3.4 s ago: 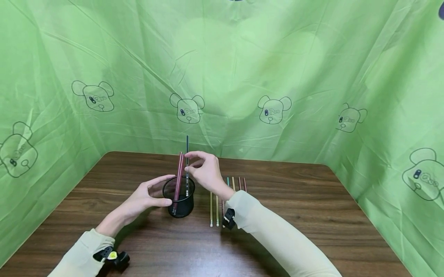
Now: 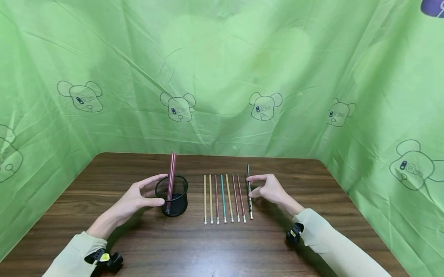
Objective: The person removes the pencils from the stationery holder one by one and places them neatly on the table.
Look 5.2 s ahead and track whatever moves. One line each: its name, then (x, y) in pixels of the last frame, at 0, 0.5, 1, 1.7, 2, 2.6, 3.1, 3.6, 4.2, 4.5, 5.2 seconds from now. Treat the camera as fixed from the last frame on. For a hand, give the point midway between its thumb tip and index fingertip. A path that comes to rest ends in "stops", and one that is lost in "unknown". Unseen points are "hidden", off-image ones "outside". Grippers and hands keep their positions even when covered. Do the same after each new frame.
black patterned pencil: (250, 191) (249, 195) (246, 197) (245, 198) (245, 198) (243, 199) (238, 192) stops
right hand: (248, 189) (246, 193) (245, 195) (245, 196) (245, 196) (245, 193) (237, 187) (209, 182) (178, 175) (172, 177) (169, 174)

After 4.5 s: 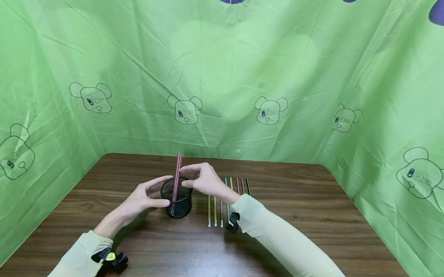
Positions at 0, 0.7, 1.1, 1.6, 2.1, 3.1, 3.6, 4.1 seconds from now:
pink striped pencil: (178, 181) (178, 180) (176, 182) (180, 179) (185, 173) (188, 160) (193, 159) (205, 165)
right hand: (177, 178) (175, 175) (171, 180) (173, 177) (178, 170) (183, 155) (188, 154) (201, 160)

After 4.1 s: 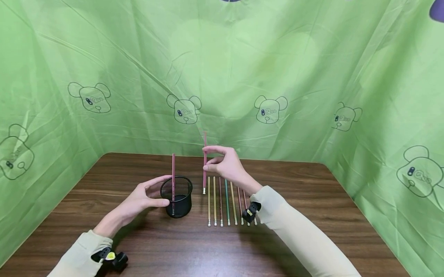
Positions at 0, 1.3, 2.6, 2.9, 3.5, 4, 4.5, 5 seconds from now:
pink striped pencil: (205, 164) (248, 180) (260, 197) (259, 197) stops
right hand: (200, 159) (244, 177) (257, 194) (256, 195) stops

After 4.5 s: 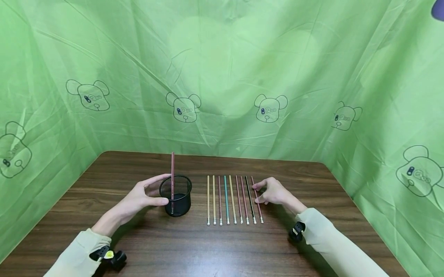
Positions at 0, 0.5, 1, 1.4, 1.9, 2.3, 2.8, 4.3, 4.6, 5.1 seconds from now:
pink patterned pencil: (173, 182) (173, 182) (173, 182) (173, 182) (173, 182) (173, 182) (173, 182) (173, 181) (173, 181) (180, 172)
right hand: (253, 196) (254, 197) (254, 195) (252, 191) (227, 187) (202, 183) (178, 179) (168, 181) (166, 183) (172, 170)

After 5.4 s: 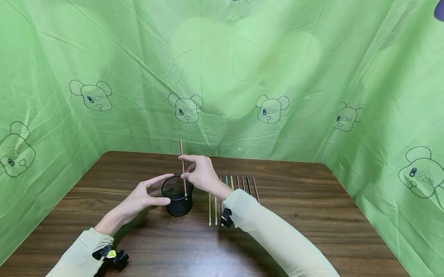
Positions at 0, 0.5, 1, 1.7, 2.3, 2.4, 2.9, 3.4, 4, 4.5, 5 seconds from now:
pink patterned pencil: (184, 169) (184, 169) (184, 165) (190, 157) (215, 168) (219, 170) (238, 180) (253, 186) (267, 195) (266, 198) (265, 200)
right hand: (177, 166) (177, 166) (178, 161) (183, 152) (210, 163) (215, 166) (235, 175) (252, 182) (265, 191) (264, 195) (262, 198)

